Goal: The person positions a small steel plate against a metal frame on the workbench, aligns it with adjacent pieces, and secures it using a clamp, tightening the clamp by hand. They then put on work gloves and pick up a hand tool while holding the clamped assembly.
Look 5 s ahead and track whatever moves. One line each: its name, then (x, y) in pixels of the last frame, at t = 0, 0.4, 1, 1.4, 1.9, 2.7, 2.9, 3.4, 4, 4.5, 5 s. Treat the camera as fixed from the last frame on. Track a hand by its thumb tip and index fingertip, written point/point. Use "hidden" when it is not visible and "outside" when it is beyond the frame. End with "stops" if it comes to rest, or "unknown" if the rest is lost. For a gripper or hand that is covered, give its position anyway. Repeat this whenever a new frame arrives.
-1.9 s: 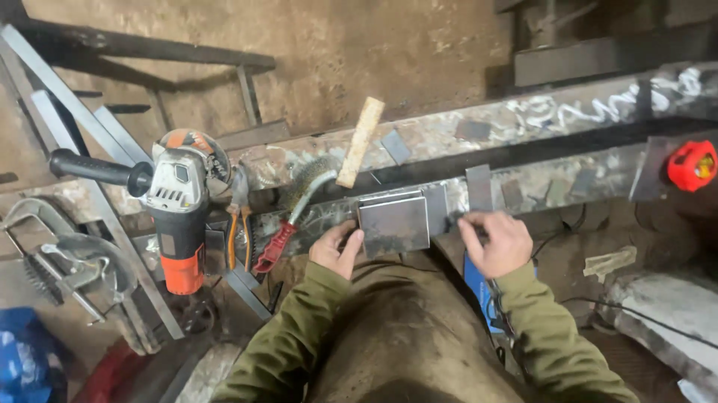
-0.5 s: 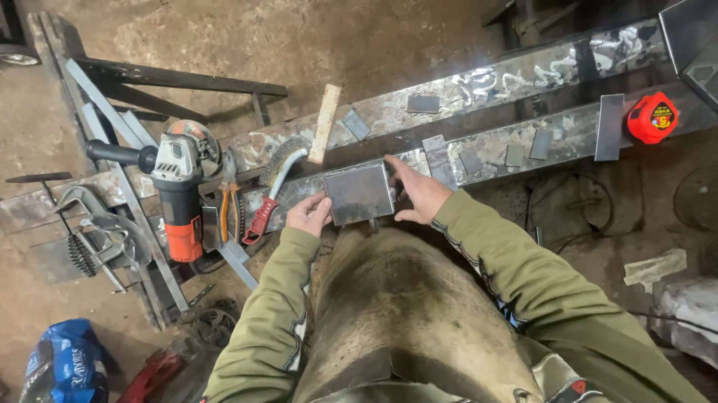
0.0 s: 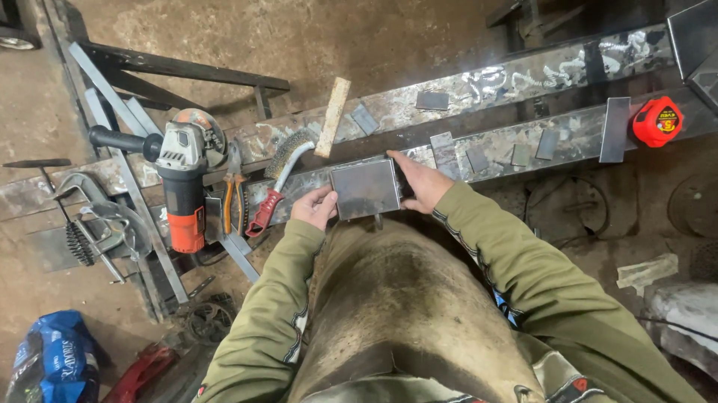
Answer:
small rectangular steel side plate: (396, 184) (397, 184) (398, 184) (397, 185) (397, 191) (383, 171) (384, 170) (399, 154) (417, 161) (431, 158) (418, 164)
small rectangular steel side plate: (334, 196) (335, 196) (337, 196) (337, 196) (337, 200) (319, 180) (318, 174) (328, 171) (350, 172) (360, 174) (352, 182)
left hand: (332, 196)/(332, 189) (334, 196)/(335, 190) (335, 196)/(336, 189) (335, 196)/(335, 191) (334, 201)/(334, 196) (311, 199)/(315, 186) (311, 196)/(313, 177) (327, 194)/(325, 177) (345, 180)/(342, 175) (358, 179)/(350, 173) (349, 184)/(346, 184)
right hand: (402, 207)/(391, 149) (403, 209)/(392, 150) (404, 210)/(393, 150) (402, 213)/(396, 153) (405, 186)/(399, 166) (393, 172)/(388, 162) (396, 177)/(388, 163) (411, 166)/(396, 145) (420, 169)/(408, 156) (416, 169)/(414, 151) (408, 173)/(414, 165)

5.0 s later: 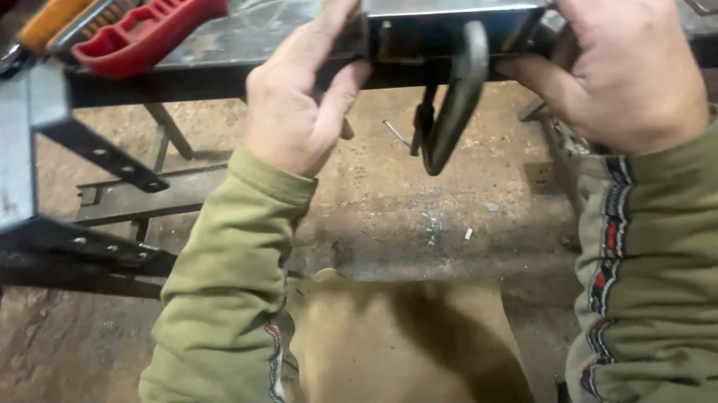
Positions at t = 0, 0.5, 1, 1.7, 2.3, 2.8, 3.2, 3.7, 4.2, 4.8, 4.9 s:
small rectangular steel side plate: (541, 20) (496, 26) (491, 29) hidden hidden hidden outside outside hidden hidden hidden
small rectangular steel side plate: (366, 30) (329, 31) (325, 34) (417, 19) (400, 18) (395, 13) outside (415, 11) (417, 17) (421, 12) (422, 11)
left hand: (357, 66)/(345, 1) (332, 69)/outside (328, 75)/outside (403, 44)/outside (391, 55)/outside (389, 43)/outside (404, 35)/outside (402, 41)/outside (400, 33)/outside (418, 24)/outside (420, 28)/outside
right hand: (508, 63)/(531, 18) (485, 58)/(500, 43) (481, 53)/(492, 30) (583, 45)/(578, 34) (562, 44)/(581, 22) (563, 36)/(578, 1) (575, 26)/outside (570, 33)/outside (583, 41)/(588, 33) (625, 30)/(603, 27) (609, 25)/(600, 23)

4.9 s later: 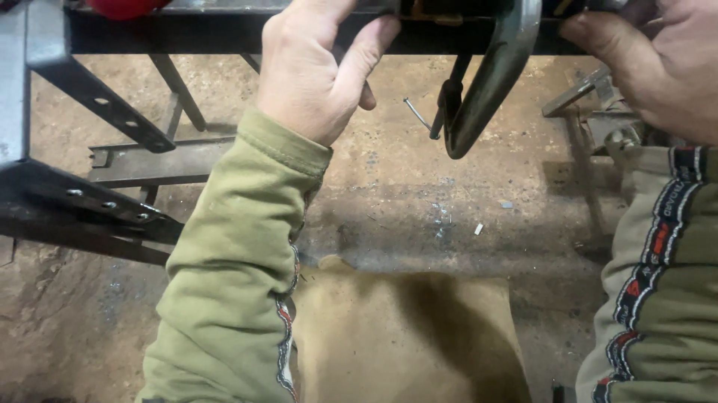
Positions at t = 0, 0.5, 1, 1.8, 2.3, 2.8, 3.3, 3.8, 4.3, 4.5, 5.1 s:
small rectangular steel side plate: (391, 4) outside outside outside (393, 1) (407, 8) (421, 15) (394, 15) outside outside (306, 42)
left hand: (387, 21)/outside (389, 22)/outside (387, 22)/outside (372, 28)/outside (384, 19)/outside (392, 25)/(398, 7) (399, 43)/outside (360, 76)/outside outside outside outside/(274, 6)
right hand: (583, 26)/(575, 24) (582, 23)/(576, 9) (581, 23)/(574, 8) (556, 32)/(569, 6) (592, 30)/(581, 31) (617, 14)/(591, 19) (619, 40)/(626, 16) (566, 87)/outside outside unknown

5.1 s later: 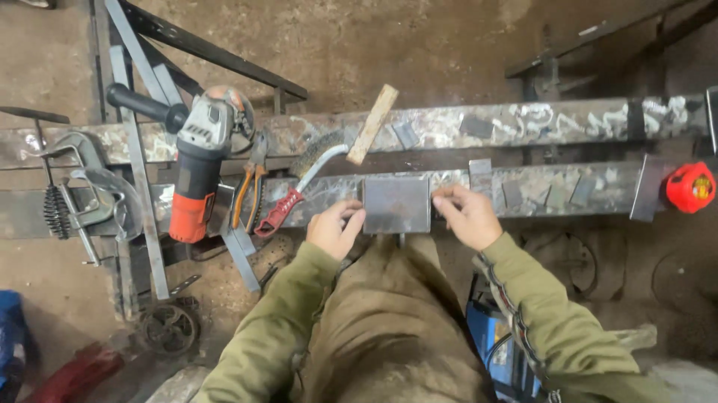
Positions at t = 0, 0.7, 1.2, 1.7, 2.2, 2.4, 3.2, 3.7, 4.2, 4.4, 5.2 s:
small rectangular steel side plate: (430, 204) (447, 189) (458, 167) stops
small rectangular steel side plate: (362, 205) (378, 196) hidden hidden hidden hidden (390, 171) stops
long narrow steel strip: (481, 179) (481, 179) (481, 179) (481, 179) (481, 179) (511, 185) (432, 151) (421, 155) stops
left hand: (361, 214)/(359, 205) (414, 212)/(376, 193) (471, 192)/(382, 174) (463, 191)/(390, 171) stops
right hand: (438, 201)/(435, 197) (456, 192)/(450, 191) (468, 178)/(459, 179) (479, 177)/(468, 175) (523, 150)/(508, 147) (521, 161)/(498, 167) (434, 143)/(424, 135) (436, 150)/(420, 147) (436, 149)/(421, 151) (441, 151)/(427, 151) (464, 154)/(432, 152)

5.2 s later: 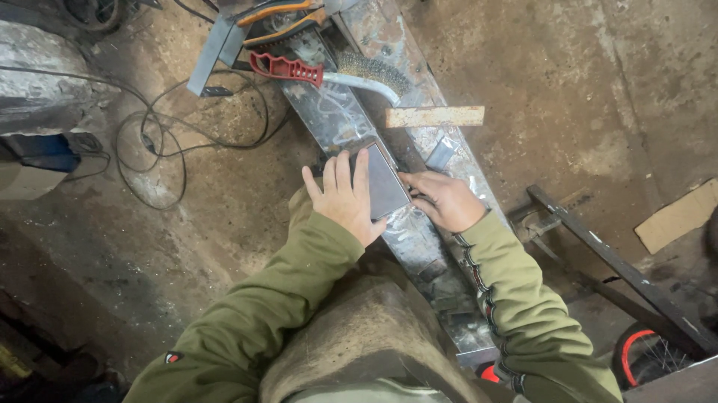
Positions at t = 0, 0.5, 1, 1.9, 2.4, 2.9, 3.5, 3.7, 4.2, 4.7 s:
long narrow steel strip: (394, 169) (395, 170) (394, 169) (362, 158) (341, 143) (341, 141) (354, 147) (353, 145) (358, 146) (362, 145)
left hand: (384, 222)/(360, 150) (382, 220)/(361, 149) (383, 220)/(357, 149) (365, 219)/(340, 145) (351, 217)/(334, 138) (355, 218)/(339, 140) (353, 216)/(324, 139) stops
right hand: (412, 204)/(399, 174) (414, 203)/(400, 173) (412, 202)/(397, 174) (405, 187)/(378, 168) (375, 175)/(358, 158) (375, 187)/(360, 161) (389, 192)/(369, 167) (388, 187)/(369, 168) (384, 186)/(373, 168) (377, 211)/(372, 169)

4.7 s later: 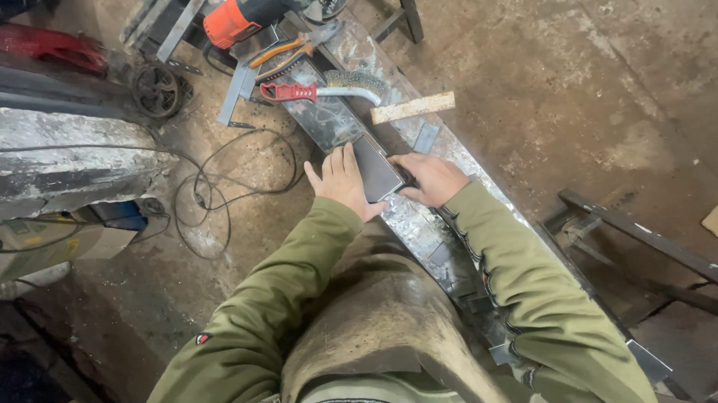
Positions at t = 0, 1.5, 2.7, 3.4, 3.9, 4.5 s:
small rectangular steel side plate: (392, 193) (392, 193) (392, 193) (380, 209) (350, 200) (354, 162)
small rectangular steel side plate: hidden hidden hidden (333, 156) (293, 147) (277, 99)
long narrow steel strip: (386, 157) (390, 147) (430, 208) (443, 239) stops
left hand: (385, 207)/(344, 142) (386, 208)/(343, 142) (387, 205)/(345, 139) (338, 142)/(336, 139) (296, 128)/(308, 144) (270, 57)/(266, 77)
right hand: (402, 196)/(390, 160) (402, 166)/(400, 155) (428, 218)/(432, 214) (384, 231)/(390, 220) (358, 219)/(369, 220) (304, 265)/(314, 271)

